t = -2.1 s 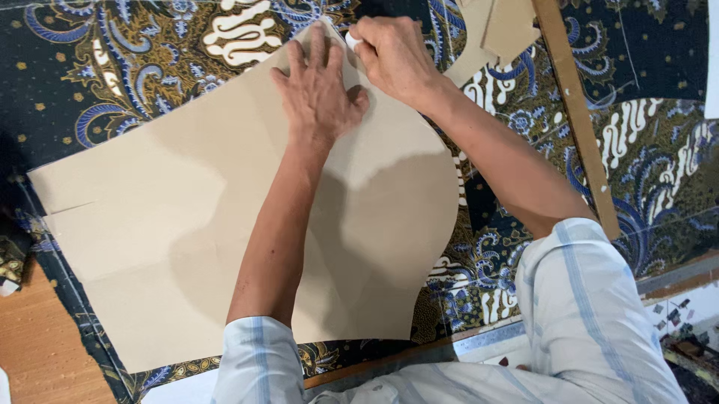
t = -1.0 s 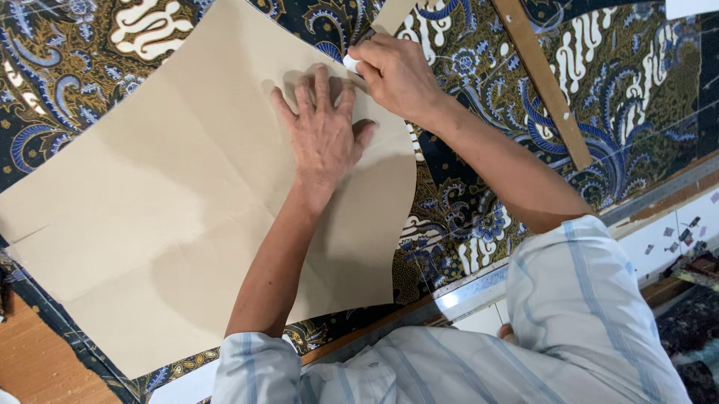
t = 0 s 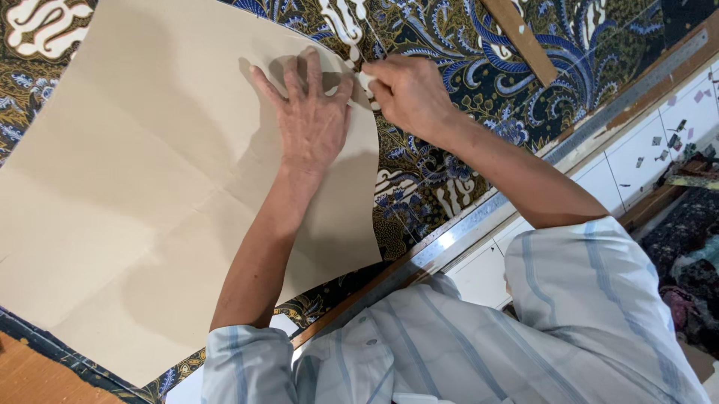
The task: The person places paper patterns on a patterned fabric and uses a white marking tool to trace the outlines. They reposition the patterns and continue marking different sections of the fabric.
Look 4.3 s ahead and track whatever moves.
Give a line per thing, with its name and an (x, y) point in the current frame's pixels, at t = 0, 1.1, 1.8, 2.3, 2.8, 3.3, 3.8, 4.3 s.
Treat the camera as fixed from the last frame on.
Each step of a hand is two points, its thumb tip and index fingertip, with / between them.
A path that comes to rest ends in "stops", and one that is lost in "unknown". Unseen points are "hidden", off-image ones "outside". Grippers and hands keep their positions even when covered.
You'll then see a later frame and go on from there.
white tailor's chalk: (366, 79) (395, 138) (379, 146) (384, 157) (382, 170) (378, 213) (384, 262) (329, 273)
left hand: (345, 109)/(345, 81) (358, 139)/(360, 120) (360, 207)/(363, 166) (359, 213)/(357, 179) (366, 220)/(369, 173) (361, 234)/(362, 180) (363, 242)/(362, 174) (215, 287)/(187, 258)
right hand: (374, 80)/(368, 66) (398, 139)/(399, 125) (380, 152)/(381, 142) (384, 161)/(387, 147) (384, 177)/(384, 167) (381, 217)/(381, 211) (389, 267)/(385, 258) (336, 271)/(329, 268)

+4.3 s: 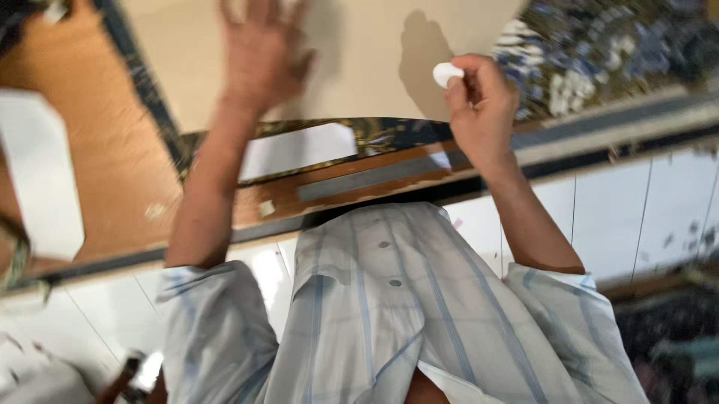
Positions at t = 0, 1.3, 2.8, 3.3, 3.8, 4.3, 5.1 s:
white tailor's chalk: (447, 74) (173, 131) (411, 114) (502, 119) (360, 37) outside outside
left hand: (310, 59)/(308, 2) (193, 105)/(190, 64) (218, 118)/(187, 70) (211, 119)/(180, 70) (217, 122)/(210, 80) (217, 86)/(203, 72) outside
right hand: (454, 77)/(454, 64) (188, 128)/(173, 125) (420, 113)/(416, 106) (511, 111)/(505, 109) (360, 35)/(352, 23) outside unknown

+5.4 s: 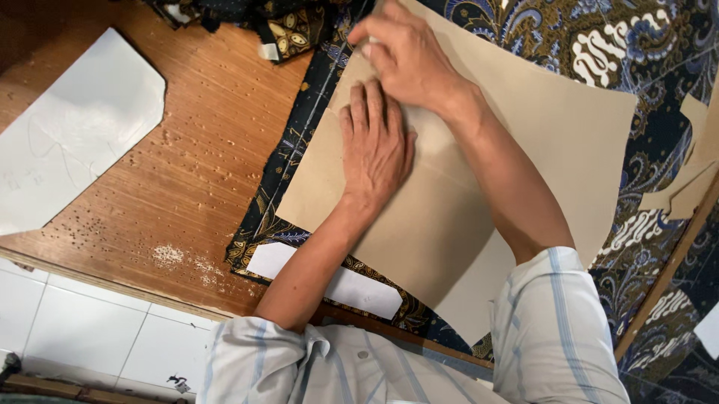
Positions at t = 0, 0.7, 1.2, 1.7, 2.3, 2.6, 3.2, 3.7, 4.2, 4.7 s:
white tailor's chalk: (364, 45) (328, 98) (324, 102) (350, 62) (342, 78) (350, 71) (340, 79) (331, 82) (367, 57) (362, 57)
left hand: (413, 133)/(386, 89) (382, 155)/(353, 123) (383, 154)/(355, 125) (381, 156)/(354, 121) (390, 152)/(354, 115) (379, 142)/(352, 111) (377, 141)/(342, 107) (376, 139)/(333, 101) (375, 127)/(329, 85) (366, 115)/(335, 80)
right hand: (371, 45)/(361, 37) (330, 92)/(321, 80) (328, 96)/(318, 87) (351, 61)/(343, 46) (346, 72)/(336, 61) (351, 67)/(341, 54) (343, 75)/(335, 65) (337, 77)/(328, 66) (365, 52)/(359, 38) (362, 53)/(355, 39)

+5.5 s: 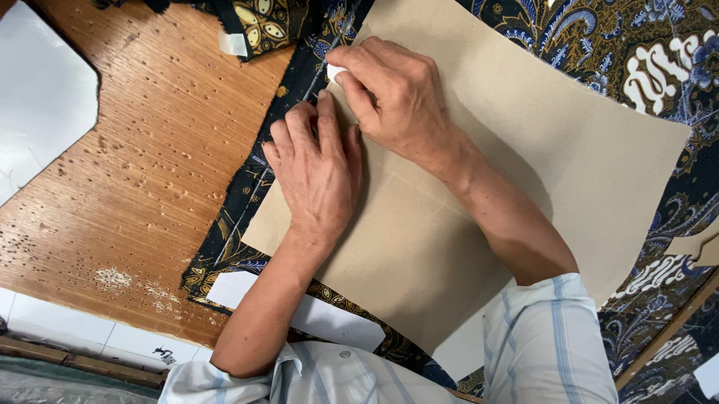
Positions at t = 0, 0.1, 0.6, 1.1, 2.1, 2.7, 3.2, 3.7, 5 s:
white tailor's chalk: (337, 73) (337, 72) (320, 73) (372, 43) (345, 51) (389, 26) hidden hidden (384, 38)
left hand: (353, 127)/(323, 90) (354, 130)/(323, 92) (358, 138)/(321, 91) (360, 130)/(328, 77) (346, 86)/(331, 76) (352, 100)/(361, 54) (380, 99)/(364, 47) (373, 92)/(376, 48) (396, 111)/(404, 62)
right hand: (345, 70)/(334, 54) (344, 69)/(334, 52) (327, 69)/(318, 51) (372, 39)/(367, 20) (353, 46)/(343, 32) (404, 18)/(394, 3) (425, 12)/outside (503, 51)/(478, 38) (392, 36)/(395, 36)

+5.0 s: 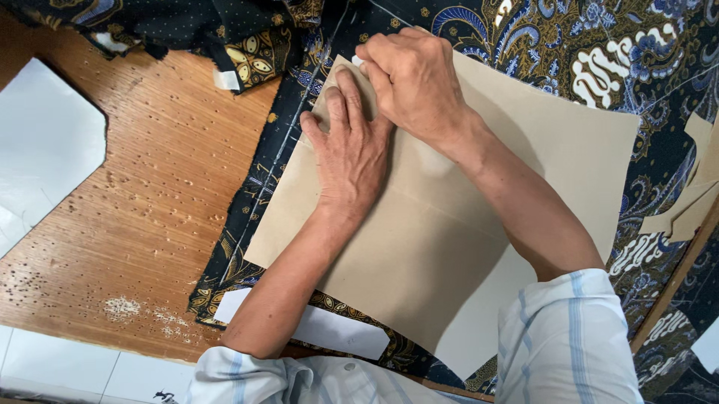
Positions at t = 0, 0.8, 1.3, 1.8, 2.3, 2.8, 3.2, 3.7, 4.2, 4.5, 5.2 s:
white tailor's chalk: (358, 61) (504, 44) hidden hidden hidden hidden hidden (314, 123) (293, 128) (287, 113) (309, 99)
large tan paper sleeve pattern: (444, 213) (444, 213) (453, 213) (466, 215) outside outside (560, 228) (537, 196) stops
left hand: (376, 124)/(378, 80) (359, 127)/(373, 68) (346, 280)/(359, 252) (344, 286)/(355, 251) outside outside (377, 232)/(380, 202) (276, 178)/(280, 156) (278, 180)/(281, 156) (277, 179)/(279, 153) (275, 160)/(277, 129)
right hand: (365, 59)/(368, 58) (501, 54)/(496, 42) (561, 308)/(564, 300) (560, 314)/(561, 310) unknown

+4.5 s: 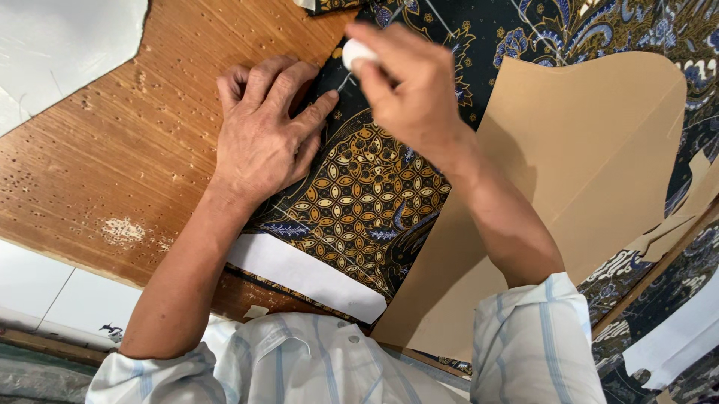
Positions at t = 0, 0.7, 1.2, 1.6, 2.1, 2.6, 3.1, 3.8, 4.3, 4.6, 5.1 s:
white tailor's chalk: (359, 55) (385, 46) (366, 51) (424, 10) (397, 28) (383, 34) (455, 25) (419, 13) (413, 14) (404, 9) (477, 24)
left hand: (319, 127)/(330, 100) (321, 106)/(335, 71) (327, 111)/(347, 77) (333, 106)/(350, 68) (343, 92)/(362, 47) (343, 94)/(356, 45) (357, 90)/(377, 48) (351, 77)/(373, 38) (353, 83)/(378, 31) (351, 82)/(374, 25) (321, 70)/(338, 52)
right hand: (363, 54)/(354, 23) (387, 48)/(379, 23) (371, 48)/(364, 29) (424, 11)/outside (399, 27)/(393, 5) (389, 26)/(382, 7) (459, 23)/(451, 4) (432, 22)/outside (414, 10)/outside (406, 3)/outside (472, 27)/(478, 3)

